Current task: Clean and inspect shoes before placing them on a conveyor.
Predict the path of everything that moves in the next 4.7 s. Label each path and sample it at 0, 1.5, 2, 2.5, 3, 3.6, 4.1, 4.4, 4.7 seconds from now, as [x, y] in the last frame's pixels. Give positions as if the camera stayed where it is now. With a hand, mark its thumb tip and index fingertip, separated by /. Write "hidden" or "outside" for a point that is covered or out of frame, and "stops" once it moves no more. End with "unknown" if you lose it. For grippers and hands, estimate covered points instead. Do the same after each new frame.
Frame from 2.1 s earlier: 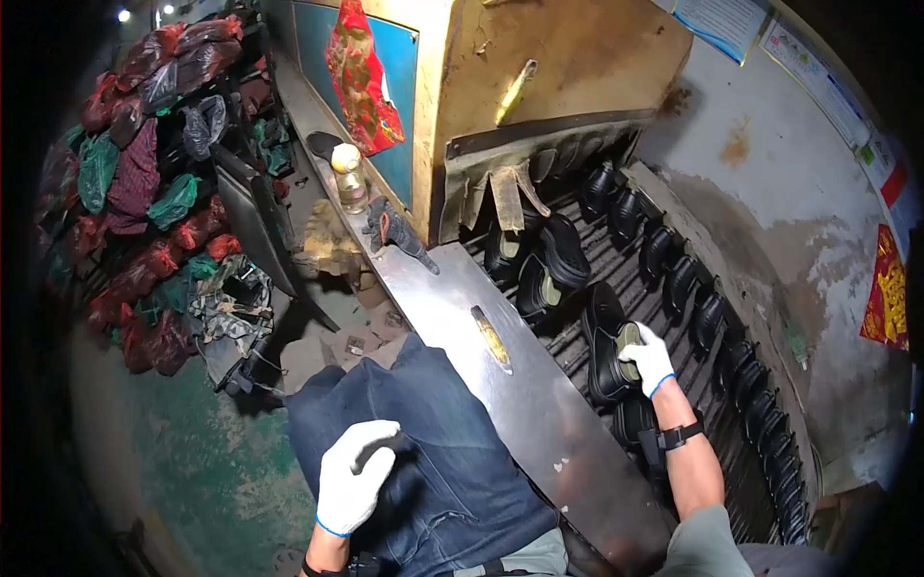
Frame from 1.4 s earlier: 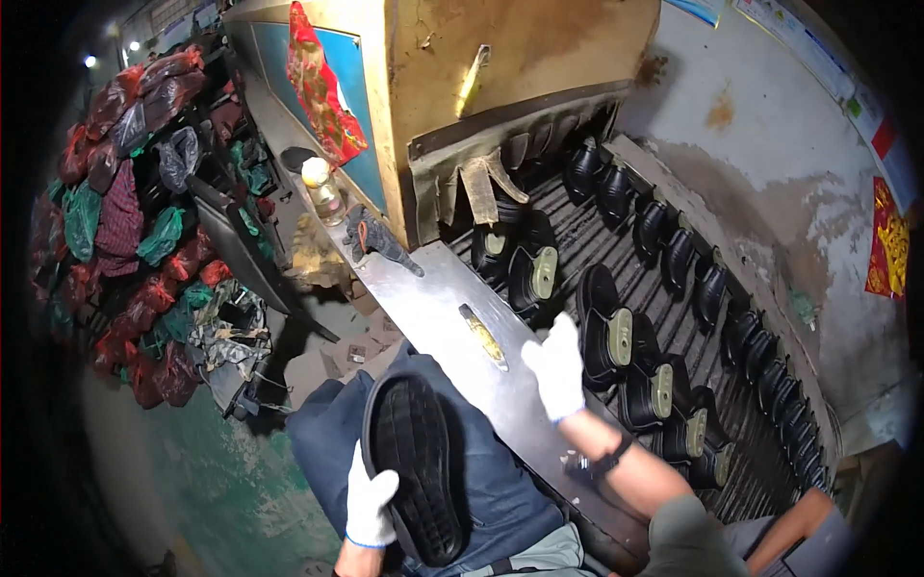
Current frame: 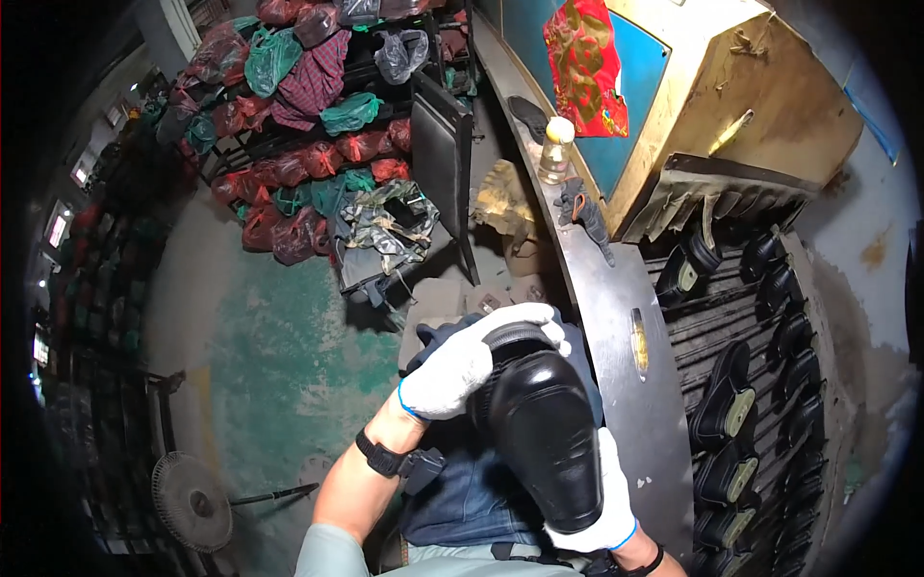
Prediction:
black rubber sole: [505, 361] [544, 413] [537, 399] [586, 476] [567, 480] [543, 491] [526, 453] [529, 385] [493, 418]
black leather shoe upper on green last: [543, 433] [563, 441] [520, 423] [537, 404] [519, 382] [523, 360] [529, 360] [490, 393] [545, 428]
left hand: [488, 369]/[546, 308] [532, 461]/[583, 351] [526, 500]/[562, 489] [539, 494]/[570, 477] [520, 484]/[521, 444] [517, 415]/[497, 370] [532, 430]/[504, 383] [517, 459]/[431, 386] [534, 529]/[539, 481]
right hand: [547, 520]/[590, 432] [521, 446]/[524, 375] [554, 349]/[535, 346] [561, 510]/[537, 458] [562, 495]/[533, 465] [553, 431]/[554, 378] [529, 432]/[563, 371] [528, 479]/[525, 433] [601, 432]/[561, 429]

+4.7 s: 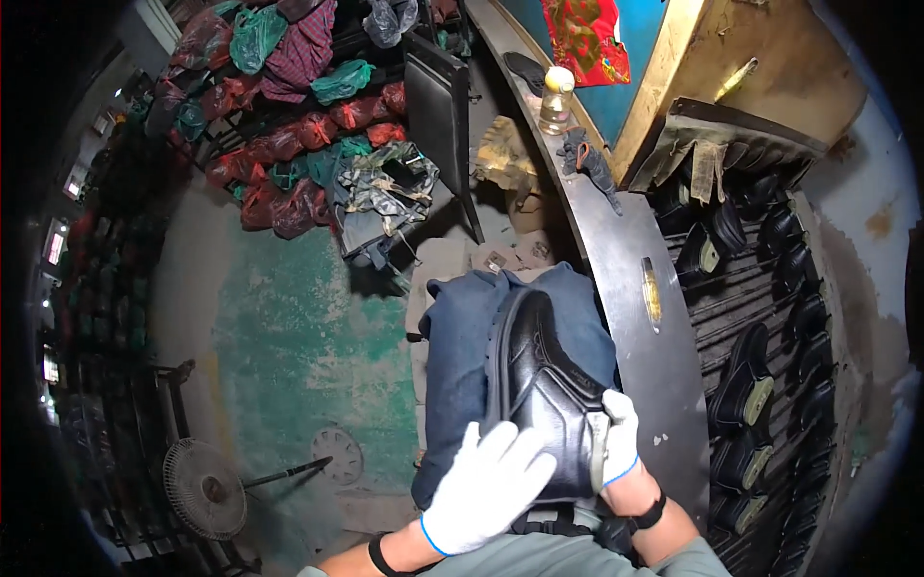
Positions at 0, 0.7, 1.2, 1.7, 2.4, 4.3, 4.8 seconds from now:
black rubber sole: [498, 382] [537, 381] [509, 369] [468, 368] [511, 426] [515, 377] [511, 369]
black leather shoe upper on green last: [549, 392] [497, 384] [502, 368] [482, 406] [549, 418] [552, 360] [548, 360]
yellow utility knife: [651, 293] [651, 293] [651, 293] [651, 293] [656, 281] [594, 388] [582, 401]
left hand: [538, 503]/[542, 451] [474, 376]/[518, 380] [460, 381]/[488, 368] [439, 366]/[473, 359] [512, 501]/[481, 413] [557, 463]/[505, 386] [551, 459]/[496, 383]
right hand: [610, 397]/[566, 393] [556, 377]/[542, 346] [492, 396]/[533, 319] [632, 319]/[653, 284] [649, 286]/[660, 283] [600, 340]/[590, 376] [610, 323]/[606, 355]

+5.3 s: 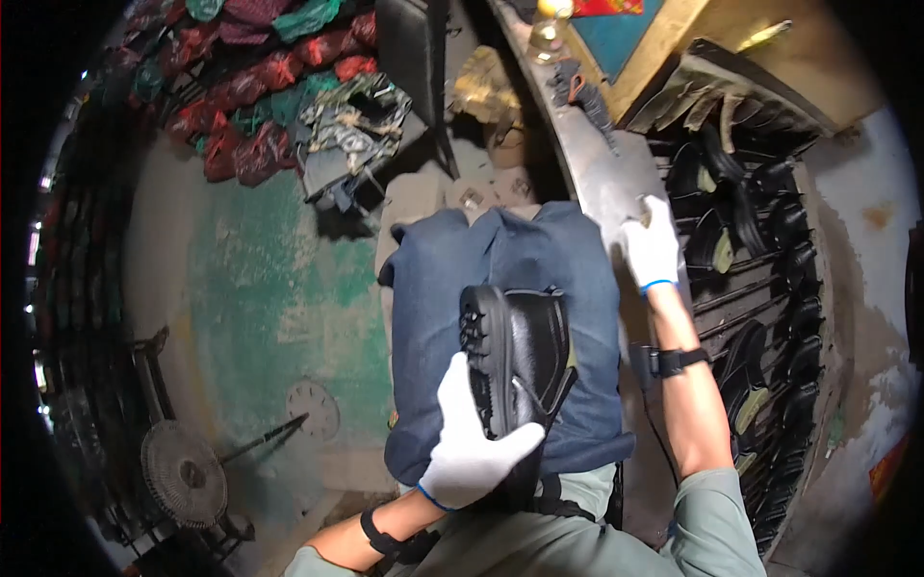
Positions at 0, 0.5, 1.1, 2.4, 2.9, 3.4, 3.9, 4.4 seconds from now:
black rubber sole: [487, 361] [554, 373] [511, 333] [693, 368] [719, 359] stops
black leather shoe upper on green last: [537, 358] [594, 388] [534, 362] [712, 378] [735, 361] stops
yellow utility knife: [645, 219] [625, 252] stops
black rubber sole: [745, 219] [745, 219] [745, 219] [745, 219] [723, 248] [566, 395] [518, 397] [497, 280]
black leather shoe upper on green last: [709, 244] [709, 244] [709, 244] [709, 244] [709, 244] [716, 256] [732, 345] [595, 319]
left hand: [525, 433]/[449, 360] [527, 437]/[506, 372] [491, 336]/[508, 241] [538, 300]/[559, 284] [572, 331]/[581, 300] [527, 361]/[513, 289] [505, 341]/[525, 273] [486, 196]/[539, 151]
right hand: [624, 217]/[636, 205] [664, 331]/[619, 311] [525, 474]/[564, 356] [727, 376]/[728, 356] [703, 279]/[708, 267] [696, 260]/[713, 253] [740, 380]/[710, 311] [545, 445]/[640, 333]

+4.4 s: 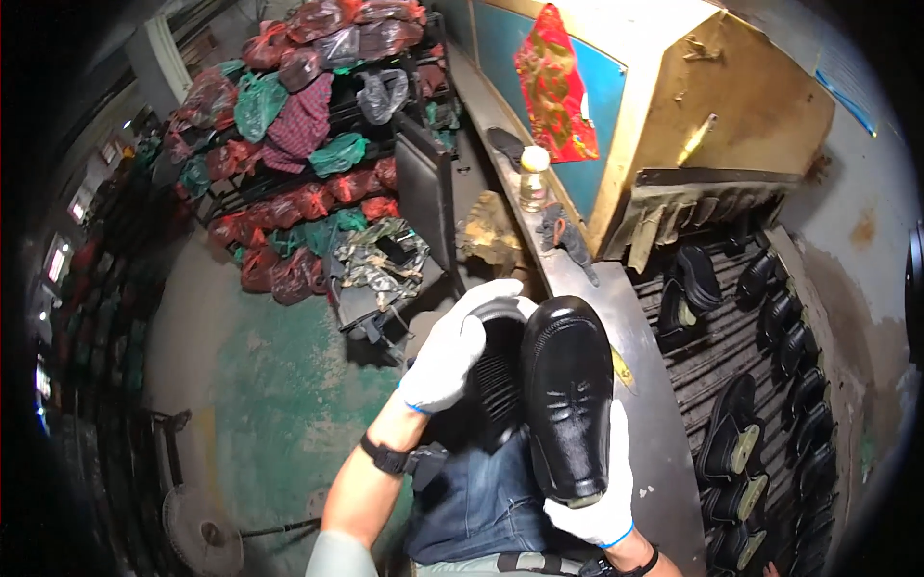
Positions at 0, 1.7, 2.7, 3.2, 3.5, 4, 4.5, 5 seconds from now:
black rubber sole: [495, 375] [510, 378] [552, 471] [524, 439] [531, 427] [494, 487] [517, 442] [483, 409]
black leather shoe upper on green last: [567, 400] [518, 399] [523, 404] [513, 390] [514, 384] [506, 409] [555, 444] [526, 433]
left hand: [486, 326]/[523, 292] [521, 505]/[552, 483] [552, 523]/[572, 502] [509, 441]/[487, 406] [503, 420]/[474, 396] [550, 494]/[494, 405] [524, 469]/[506, 417] [493, 422]/[476, 395]
right hand: [547, 505]/[612, 410] [536, 442]/[537, 358] [567, 495]/[541, 473] [538, 448]/[536, 406] [542, 422]/[547, 382] [532, 476]/[540, 430] [596, 459]/[549, 445] [543, 507]/[559, 428]

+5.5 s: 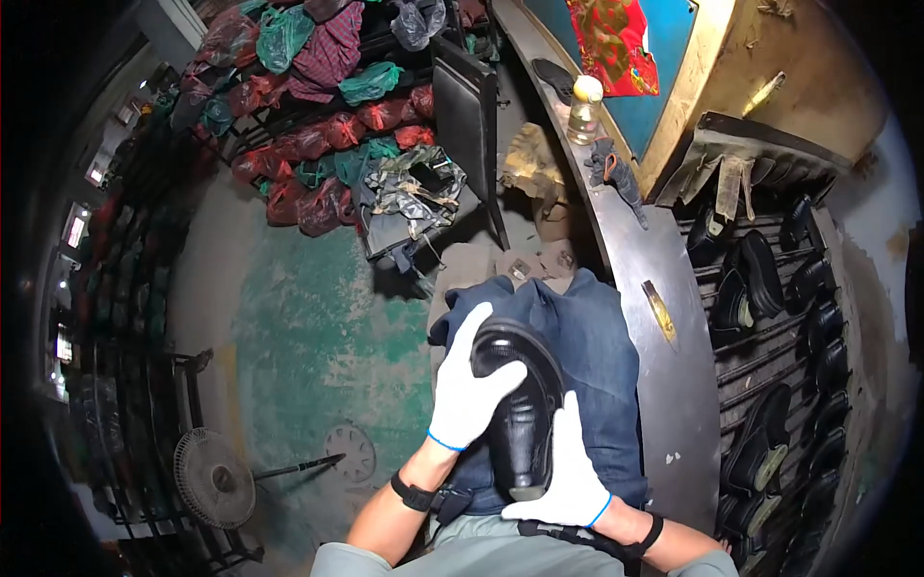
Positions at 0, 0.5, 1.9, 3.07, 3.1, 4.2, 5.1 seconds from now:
black rubber sole: [520, 382] [517, 373] [741, 422] stops
black leather shoe upper on green last: [523, 415] [550, 395] [757, 424] stops
black rubber sole: [761, 274] [761, 274] [639, 338] [530, 375] [534, 352] [531, 314] [552, 392]
black leather shoe upper on green last: [731, 303] [731, 303] [731, 303] [686, 377] [683, 376] [555, 393] [539, 373]
left hand: [521, 370]/[487, 309] [510, 283]/[557, 280] [583, 331]/[611, 309] [542, 308]/[579, 286] [549, 289]/[586, 261] [506, 359]/[573, 271] [542, 498]/[577, 487]
right hand: [504, 508]/[551, 401] [545, 510]/[593, 400] [631, 426]/[654, 397] [707, 439]/[674, 387] [696, 442]/[671, 397] [550, 488]/[603, 399] [595, 345]/[574, 307]

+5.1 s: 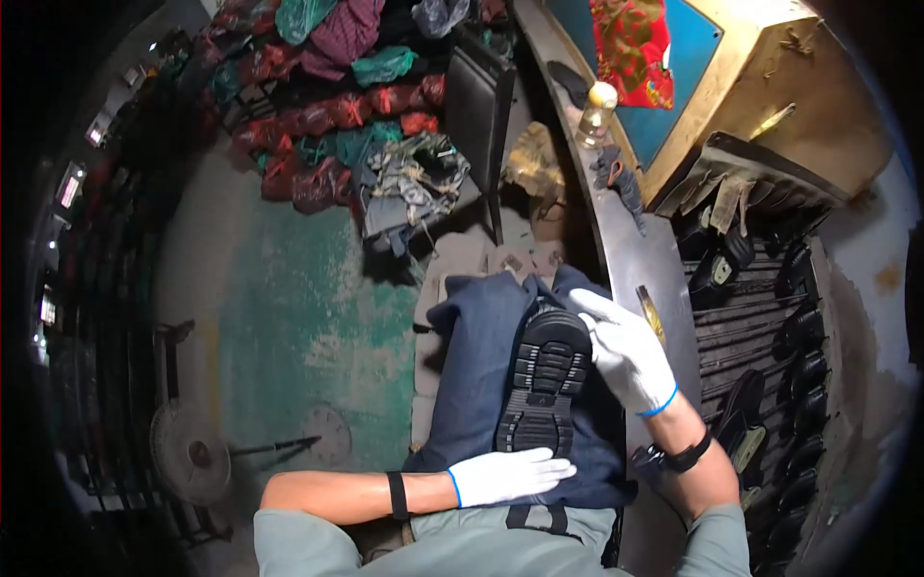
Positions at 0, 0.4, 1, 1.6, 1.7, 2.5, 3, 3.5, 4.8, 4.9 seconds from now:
black rubber sole: [544, 382] [559, 480] [550, 403] [543, 362] [541, 366] [516, 347] [544, 382] [540, 374] [594, 433] [613, 441]
black leather shoe upper on green last: [537, 361] [543, 377] [544, 322] [544, 308] [547, 305] [560, 366] [503, 379] [499, 378] [640, 437] [653, 443]
left hand: [530, 488]/[565, 478] [539, 485]/[554, 468] [522, 420]/[529, 376] [530, 382]/[510, 357] [548, 388]/[529, 351] [490, 390]/[494, 351] [465, 357]/[526, 373] [472, 340]/[533, 350] [592, 340]/[601, 331] [597, 355]/[603, 336]
right hand: [598, 332]/[577, 297] [592, 541]/[553, 513] [555, 431]/[563, 390] [559, 401]/[577, 351] [544, 399]/[574, 346] [582, 424]/[566, 383] [590, 399]/[583, 371] [543, 356]/[548, 326] [653, 479]/[641, 413] [673, 466]/[662, 411]

